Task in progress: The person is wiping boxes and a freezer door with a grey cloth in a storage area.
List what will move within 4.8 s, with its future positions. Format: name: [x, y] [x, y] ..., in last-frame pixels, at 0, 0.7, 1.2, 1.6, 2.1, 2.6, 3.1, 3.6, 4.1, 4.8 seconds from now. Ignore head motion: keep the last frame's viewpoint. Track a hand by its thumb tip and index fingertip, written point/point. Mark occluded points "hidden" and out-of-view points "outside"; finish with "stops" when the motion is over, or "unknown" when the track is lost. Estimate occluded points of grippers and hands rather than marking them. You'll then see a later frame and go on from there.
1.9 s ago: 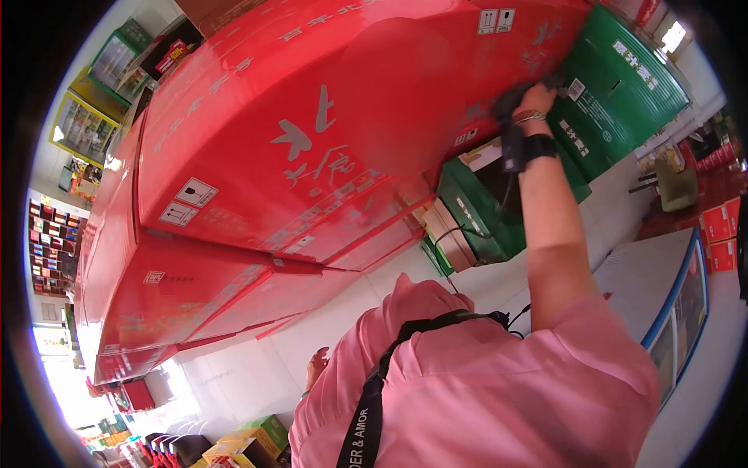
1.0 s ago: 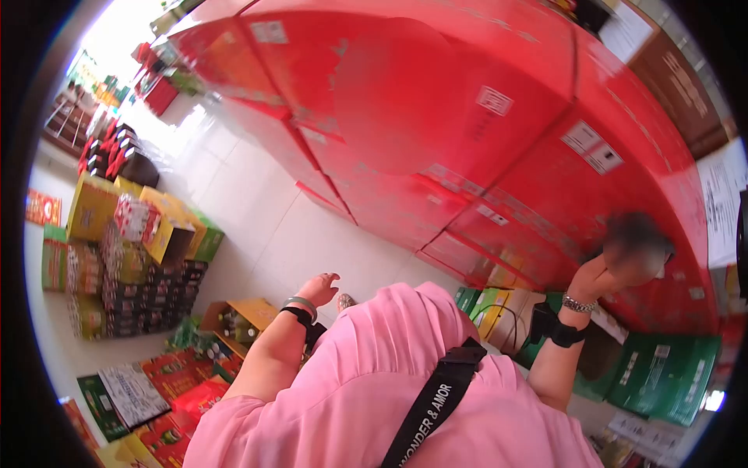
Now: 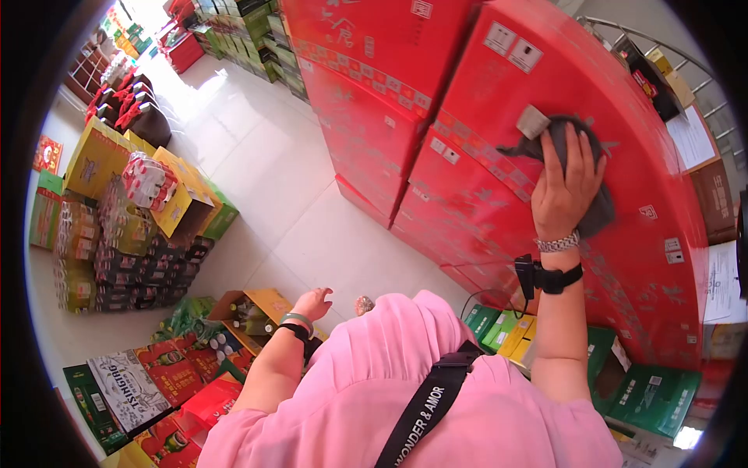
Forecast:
grey cloth: [569, 164] [478, 211] [353, 88] [366, 138] [389, 167] [340, 119] [301, 131] [307, 13] [329, 104] outside
left hand: [330, 304]/[330, 292] [294, 336]/[292, 327] [272, 312]/[269, 304] [256, 294]/[254, 288] [247, 270]/[246, 265] [228, 221]/[229, 215] [198, 201]/[201, 197] [202, 178]/[207, 174] [198, 156]/[200, 152] [236, 92]/[242, 89]
right hand: [553, 161]/[545, 131] [453, 220]/[448, 213] [337, 94]/[326, 80] [340, 148]/[339, 140] [367, 182]/[370, 180] [320, 125]/[318, 118] [308, 130]/[301, 129] [297, 16]/[305, 15] [311, 103]/[315, 109] outside

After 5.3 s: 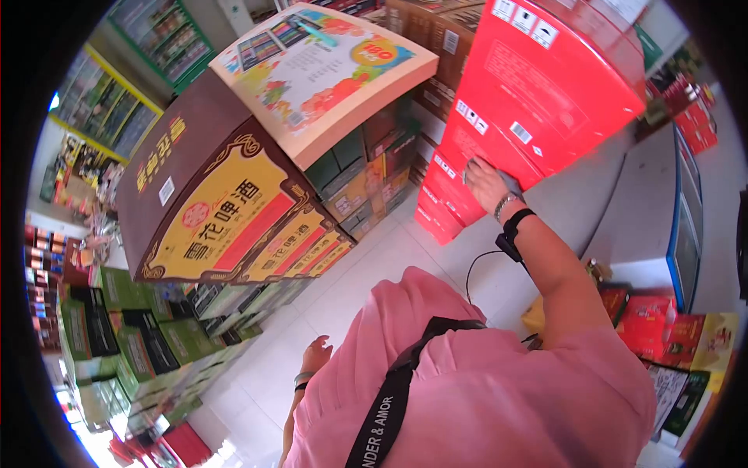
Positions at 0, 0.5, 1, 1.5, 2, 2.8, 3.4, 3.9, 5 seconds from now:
grey cloth: [497, 181] [579, 101] [544, 169] [566, 224] [642, 105] [627, 22] [572, 19] [634, 57] [646, 73]
left hand: [332, 347]/[327, 337] [334, 327]/[330, 316] [348, 312]/[347, 301] [378, 255]/[379, 242] [606, 62]/[614, 32] [606, 77]/[613, 66] [601, 79]/[610, 68] [626, 73]/[611, 65] [637, 91]/[604, 53]
right hand: [474, 183]/[470, 173] [584, 106]/[573, 75] [532, 180]/[526, 165] [575, 214]/[572, 199] [651, 92]/[643, 69] outside [560, 6]/outside [636, 48]/[624, 33] [641, 69]/[647, 60]

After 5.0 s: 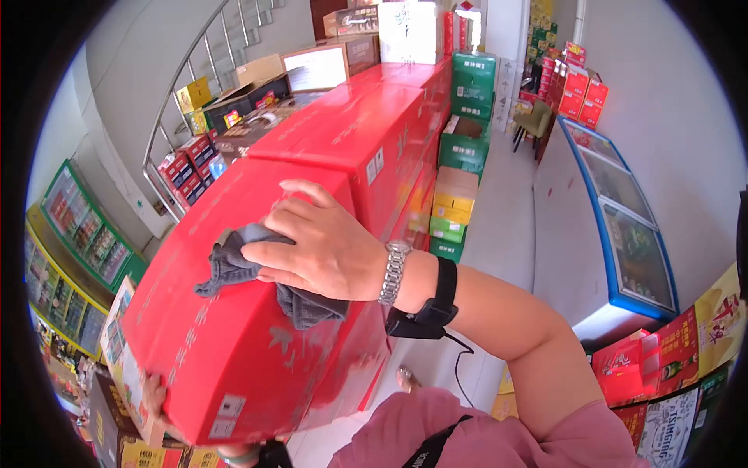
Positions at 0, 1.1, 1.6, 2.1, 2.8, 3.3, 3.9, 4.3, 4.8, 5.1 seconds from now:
grey cloth: [275, 275] hidden [353, 143] [377, 111] [399, 84] [421, 69] [418, 78] [407, 73] [418, 88] [437, 76]

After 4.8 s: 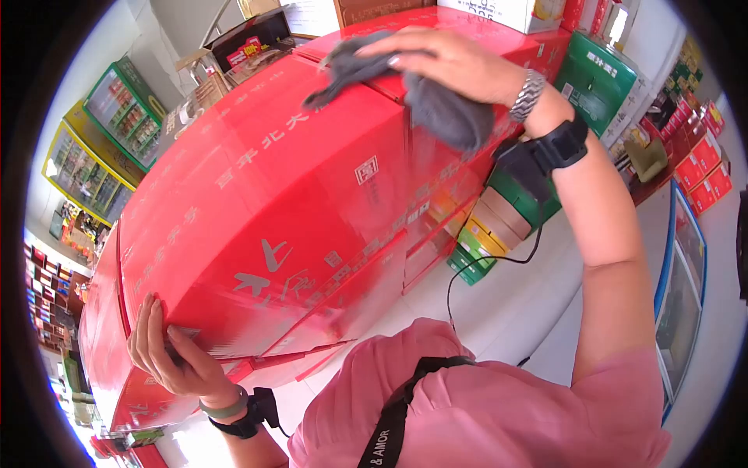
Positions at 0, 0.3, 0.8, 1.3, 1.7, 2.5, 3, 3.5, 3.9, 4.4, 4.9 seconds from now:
grey cloth: [415, 91] [517, 58] [430, 132] [500, 112] [463, 138] [454, 179] [448, 198] [462, 197] [419, 248] [427, 266] [254, 328]
left hand: [165, 327]/[151, 301] [164, 328]/[151, 301] [164, 330]/[150, 302] [165, 330]/[150, 301] [164, 329]/[150, 302] [161, 327]/[150, 300] [162, 330]/[149, 303] [162, 330]/[148, 304] [164, 327]/[150, 300] [172, 321]/[155, 302] [184, 355]/[154, 329]
right hand: [399, 60]/[371, 51] [526, 40]/[530, 25] [432, 141]/[447, 106] [513, 101]/[526, 96] [472, 135]/[490, 117] [461, 176]/[477, 165] [460, 187]/[472, 181] [474, 182]/[476, 180] [427, 233]/[434, 230] [430, 258]/[429, 238] [252, 350]/[228, 345]

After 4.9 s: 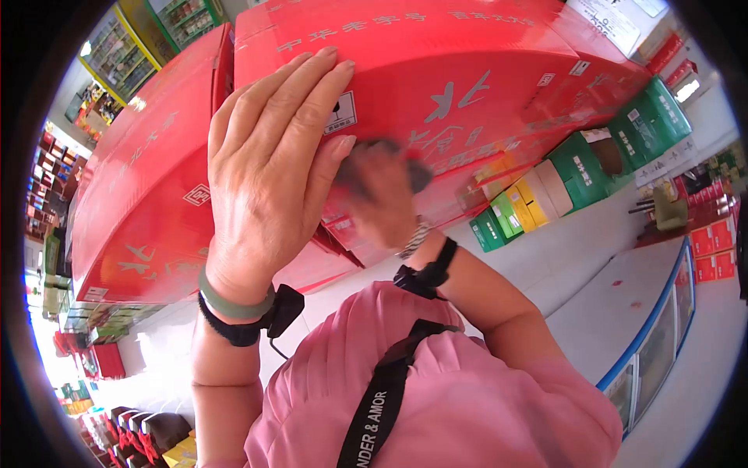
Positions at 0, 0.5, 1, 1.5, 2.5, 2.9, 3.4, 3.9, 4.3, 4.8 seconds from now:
grey cloth: [380, 167] [445, 173] [353, 239] [459, 200] [445, 215] [449, 257] [158, 277] [123, 287] [185, 216] [187, 285]
left hand: [336, 135]/[342, 70] [331, 151]/[341, 83] [313, 162]/[312, 114] [323, 143]/[333, 114] [305, 125]/[317, 108] [344, 220]/[341, 192] [220, 320]/[188, 315] [168, 285]/[134, 276] [218, 251]/[196, 227] [198, 282]/[169, 291]
right hand: [352, 199]/[341, 176] [445, 188]/[446, 165] [356, 231]/[366, 222] [464, 190]/[466, 181] [446, 193]/[436, 198] [431, 210]/[417, 206] [190, 305]/[158, 256] [286, 45]/[268, 28] [297, 57]/[278, 46] [289, 64]/[278, 47]

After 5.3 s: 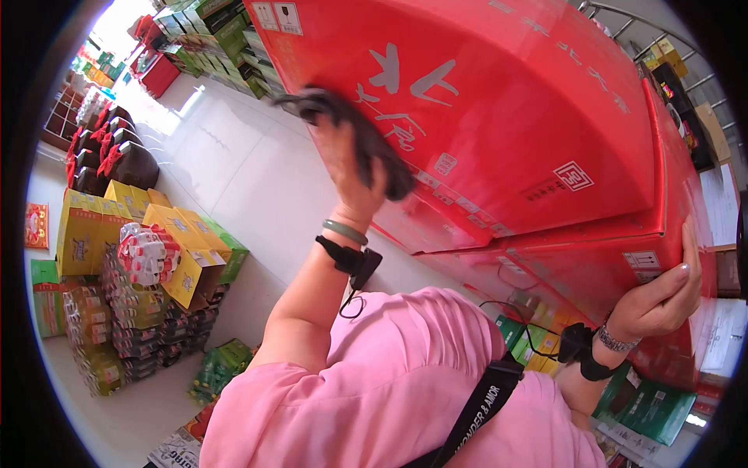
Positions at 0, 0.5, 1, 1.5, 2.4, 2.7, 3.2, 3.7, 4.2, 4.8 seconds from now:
grey cloth: [356, 138] [396, 192] [329, 160] [409, 224] [418, 222] [436, 249] outside outside [561, 1] [708, 233]
left hand: [379, 158]/[352, 126] [412, 216]/[395, 187] [336, 163]/[315, 150] [400, 210]/[412, 212] [403, 203]/[420, 207] [433, 226]/[443, 223] unknown
right hand: [690, 266]/[690, 222] [690, 265]/[689, 221] [690, 267]/[689, 221] [691, 269]/[690, 222] [693, 269]/[689, 221] [691, 263]/[690, 219] [692, 264]/[696, 231] [689, 262]/[696, 235] [683, 262]/[696, 238] [678, 280]/[710, 259]

